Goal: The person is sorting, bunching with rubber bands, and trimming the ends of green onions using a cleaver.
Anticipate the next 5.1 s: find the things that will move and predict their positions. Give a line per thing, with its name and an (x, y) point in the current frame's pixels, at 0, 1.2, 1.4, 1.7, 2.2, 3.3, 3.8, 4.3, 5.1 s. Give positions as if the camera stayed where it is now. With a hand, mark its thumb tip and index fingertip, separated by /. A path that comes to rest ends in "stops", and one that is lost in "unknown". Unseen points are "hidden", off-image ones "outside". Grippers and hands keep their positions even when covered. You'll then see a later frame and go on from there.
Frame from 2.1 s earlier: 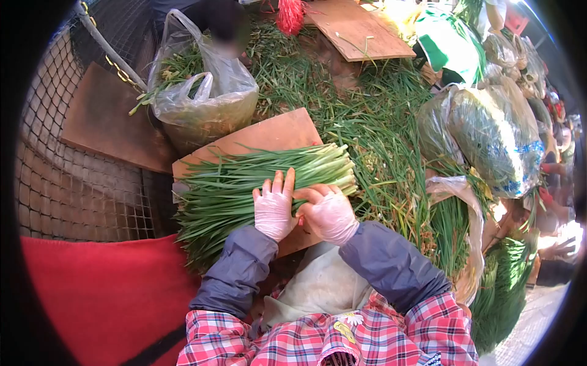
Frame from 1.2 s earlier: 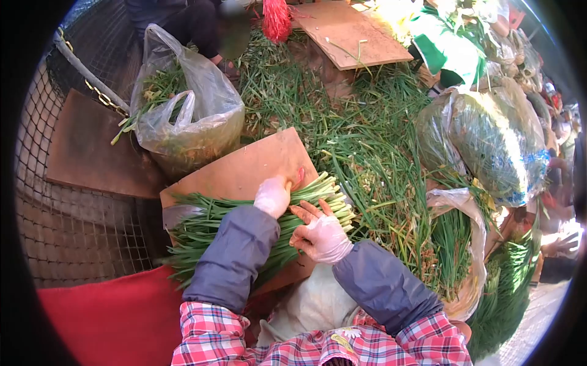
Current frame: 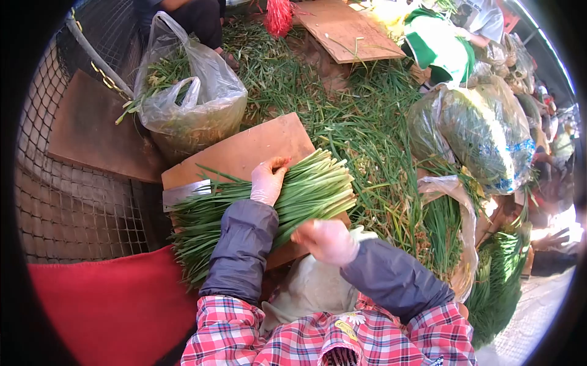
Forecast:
large bunch of green onions: (266, 209) (261, 213) (261, 209) (253, 220) (259, 221) (283, 135) (219, 128) (345, 135) (329, 182)
red tie band: (286, 165) (296, 208) (296, 205) (292, 201) (291, 212) (282, 234) (263, 234) (266, 215) (286, 208)
left hand: (284, 168)/(287, 160) (286, 181)/(290, 178) (288, 178)/(288, 176) (293, 208)/(292, 205) (317, 267)/(317, 260) (272, 237)/(260, 204) (257, 201)/(255, 190) (258, 183)/(250, 176) (281, 246)/(257, 197)
right hand: (301, 241)/(302, 238) (289, 191)/(290, 194) (288, 193)/(297, 190) (311, 228)/(290, 180) (299, 183)/(300, 141) (294, 244)/(304, 189) (287, 238)/(298, 182) (276, 223)/(274, 204) (286, 205)/(296, 199)

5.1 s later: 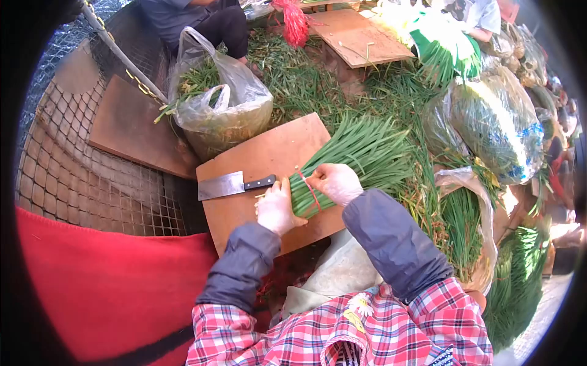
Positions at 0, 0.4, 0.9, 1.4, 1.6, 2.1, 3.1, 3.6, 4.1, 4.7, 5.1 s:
large bunch of green onions: (344, 165) (348, 174) (338, 168) (341, 169) (348, 170) (367, 170) (332, 196) (329, 197) stops
red tie band: (307, 186) (305, 183) (303, 180) (302, 189) (308, 195) (305, 203) (272, 228) (273, 232) stops
left hand: (303, 223)/(283, 179) (309, 230)/(292, 195) (300, 216)/(282, 174) (299, 195)/(291, 167) (298, 193)/(294, 179) (312, 221)/(304, 187) (280, 246)/(269, 206) (280, 247)/(270, 208) stops
right hand: (307, 182)/(316, 180) (303, 196)/(311, 192) (313, 204)/(306, 188) (296, 209)/(291, 211) (300, 216)/(297, 214) (321, 180)/(311, 171) (389, 194)/(384, 188) (406, 170)/(394, 161) (410, 186)/(400, 178) (392, 130)/(382, 120) (382, 140)/(378, 136)

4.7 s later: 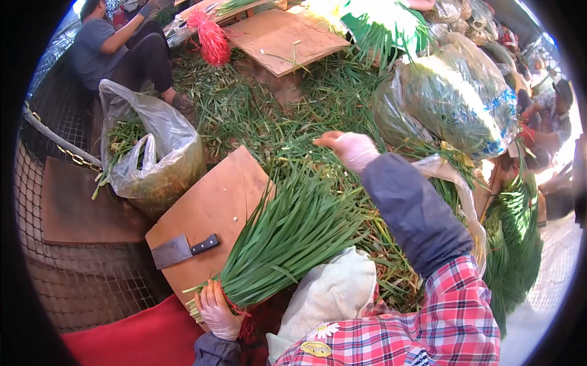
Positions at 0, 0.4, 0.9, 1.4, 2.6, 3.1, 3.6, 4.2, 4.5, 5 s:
large bunch of green onions: (275, 242) (270, 243) (266, 247) (265, 247) (196, 307) (205, 309) (233, 305) (221, 304) (187, 302) (141, 303)
red tie band: (229, 300) (227, 297) (227, 300) (228, 299) (228, 363) outside outside (238, 365) (221, 365) (165, 306)
left hand: (242, 309)/(216, 283) (242, 306)/(216, 281) (240, 307)/(215, 282) (240, 306)/(214, 281) (189, 335)/(202, 315) (200, 337)/(218, 316) (221, 334)/(236, 311) (212, 333)/(223, 311) (186, 339)/(195, 316) (146, 321)/(147, 304)
right hand: (332, 149)/(318, 141) (325, 160)/(320, 156) (289, 167)/(266, 167) (338, 155)/(337, 146) (375, 249)/(375, 246) (267, 220)/(216, 197) (308, 255)/(273, 248) (264, 240)/(238, 237) (309, 189)/(314, 173) (213, 243)/(208, 237)

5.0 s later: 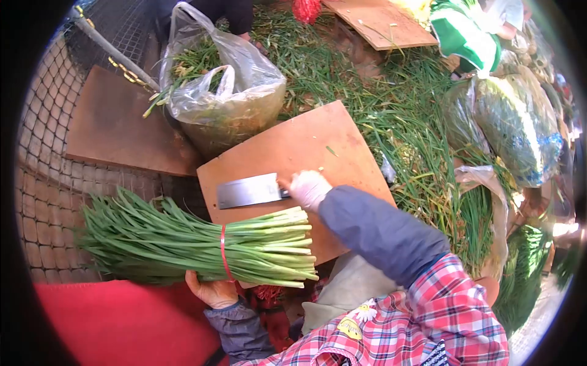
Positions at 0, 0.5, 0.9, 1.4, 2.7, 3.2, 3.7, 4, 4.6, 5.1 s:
large bunch of green onions: (197, 245) (296, 209) (293, 195) (290, 200) (303, 202) (260, 209) (270, 215) (286, 246) (502, 183) hidden
red tie band: (224, 252) (316, 205) hidden hidden hidden hidden hidden hidden (475, 189) hidden
black-handled cleaver: (257, 190) (412, 147) (382, 181) (375, 185) (401, 156) (323, 157) (306, 179) (299, 160) hidden hidden
left hand: (189, 269)/(193, 246) (330, 255)/(337, 245) (352, 205)/(335, 145) (347, 201)/(334, 164) (321, 225)/(310, 163) (282, 227)/(237, 187) (292, 228)/(268, 193) (286, 287)/(281, 229) (508, 204)/(499, 139) (480, 253)/(487, 228)
right hand: (291, 189)/(285, 182) (421, 198)/(422, 180) (403, 233)/(406, 214) (394, 228)/(396, 223) (403, 187)/(406, 175) (331, 164)/(331, 157) (334, 205)/(336, 200) (333, 178)/(334, 171) (497, 293)/(506, 189) unknown

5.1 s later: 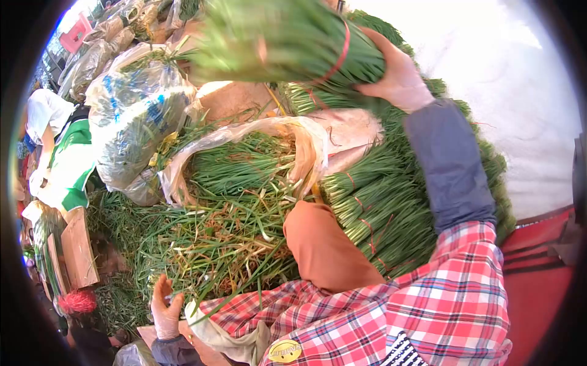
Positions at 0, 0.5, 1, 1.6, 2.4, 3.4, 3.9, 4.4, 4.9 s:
large bunch of green onions: (303, 44) (375, 141) (343, 153) (355, 147) stops
red tie band: (343, 53) (349, 149) (338, 155) stops
red tie band: hidden hidden hidden hidden hidden hidden outside outside (163, 346)
left hand: (179, 298)/(163, 277) (217, 266)/(205, 255) (222, 245)/(212, 234) (230, 255)/(217, 244) outside (276, 365)/(278, 365) outside outside (193, 365)/(192, 358)
right hand: (359, 86)/(357, 32) (378, 144)/(360, 134) (335, 132)/(331, 129) (278, 116)/(270, 106) (228, 237)/(217, 232) (251, 275)/(249, 267) (254, 287)/(249, 281) (255, 279)/(250, 273) (257, 268)/(253, 263)

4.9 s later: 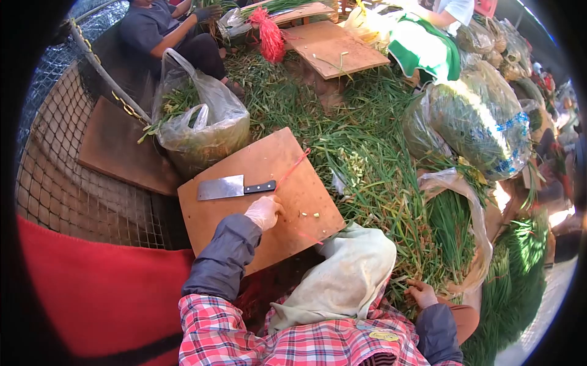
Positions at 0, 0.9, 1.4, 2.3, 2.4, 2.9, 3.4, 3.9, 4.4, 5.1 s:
red tie band: (290, 174) (281, 171) (272, 174) stops
small bunch of untrimmed green onions: (449, 229) (449, 229) (443, 236) (447, 239) (444, 239) (447, 235) (458, 235) (446, 233) (440, 178) (428, 198)
left hand: (273, 216)/(283, 215) (268, 198)/(270, 181) (327, 181)/(330, 160) (427, 270)/(421, 265) (428, 270)/(421, 265) (424, 271)/(419, 266) (453, 254)/(450, 252) (450, 240)/(449, 243) (461, 226)/(462, 212) (429, 263)/(440, 239)
right hand: (411, 289)/(409, 281) (454, 274)/(471, 262) (444, 265)/(460, 251) (443, 269)/(464, 254) (439, 271)/(459, 258) (449, 268)/(462, 252) (462, 254)/(463, 252) (446, 276)/(455, 258) (494, 254)/(512, 221) (438, 246)/(447, 206)

